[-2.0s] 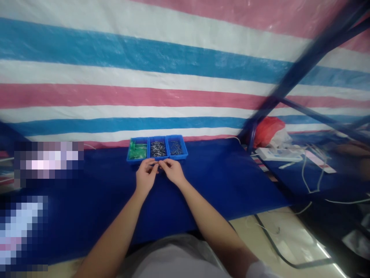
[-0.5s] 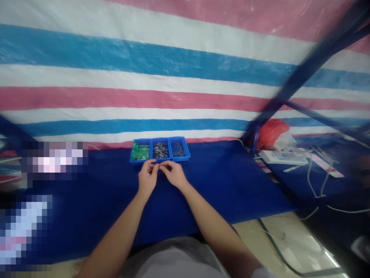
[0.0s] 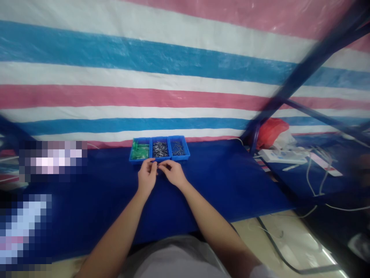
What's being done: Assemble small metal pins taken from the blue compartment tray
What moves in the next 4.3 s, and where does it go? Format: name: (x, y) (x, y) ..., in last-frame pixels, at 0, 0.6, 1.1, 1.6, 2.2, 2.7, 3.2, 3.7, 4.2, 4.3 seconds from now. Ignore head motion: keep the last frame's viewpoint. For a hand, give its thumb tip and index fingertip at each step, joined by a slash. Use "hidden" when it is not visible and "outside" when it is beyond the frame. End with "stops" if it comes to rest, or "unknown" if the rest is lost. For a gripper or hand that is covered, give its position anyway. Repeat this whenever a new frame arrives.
right hand: (160, 166)/(159, 166) (162, 163)/(161, 170) (164, 159)/(164, 161) (173, 155)/(173, 151) (167, 167)/(162, 164) (167, 169)/(164, 165) (167, 168)/(165, 168) (165, 163)/(160, 161) (162, 164)/(163, 161) (162, 164)/(161, 162)

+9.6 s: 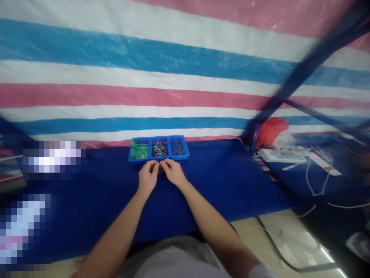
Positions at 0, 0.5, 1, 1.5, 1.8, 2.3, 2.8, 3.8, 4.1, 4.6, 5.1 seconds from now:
small metal pin assembly: (160, 162) (159, 162) (160, 162) (160, 163) (159, 162) (159, 163) (159, 163) (149, 164) (149, 163) (152, 164) (152, 164)
left hand: (158, 164)/(158, 164) (158, 164)/(158, 164) (159, 165)/(160, 163) (158, 164)/(159, 163) (159, 164)/(158, 161) (157, 164)/(159, 167) (157, 163)/(159, 167) (141, 161)/(147, 163) (144, 161)/(150, 164) (146, 161)/(151, 164) (148, 161)/(152, 165)
right hand: (162, 162)/(160, 167) (161, 164)/(159, 164) (161, 162)/(161, 163) (161, 162)/(161, 163) (161, 162)/(161, 163) (160, 163)/(160, 163) (161, 163)/(161, 162) (159, 171)/(153, 166) (159, 172)/(153, 166) (161, 170)/(155, 168) (161, 169)/(157, 170)

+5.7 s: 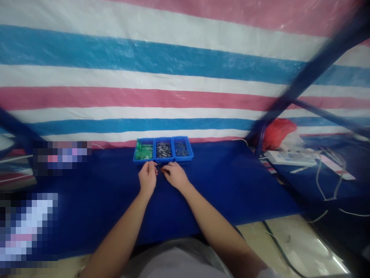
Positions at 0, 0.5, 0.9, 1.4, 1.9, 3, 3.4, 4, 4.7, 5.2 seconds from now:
small metal pin assembly: (157, 164) (157, 164) (158, 165) (163, 164) stops
left hand: (153, 162)/(157, 166) (153, 162)/(157, 166) (153, 162)/(157, 166) (161, 166)/(160, 164) stops
right hand: (164, 171)/(161, 171) (165, 171)/(162, 171) (166, 169)/(165, 171) (167, 165)/(164, 165) (165, 167)/(163, 165) (165, 166)/(163, 164) (165, 166)/(163, 166) (166, 164)/(165, 170) (166, 164)/(165, 168) (165, 165)/(164, 164)

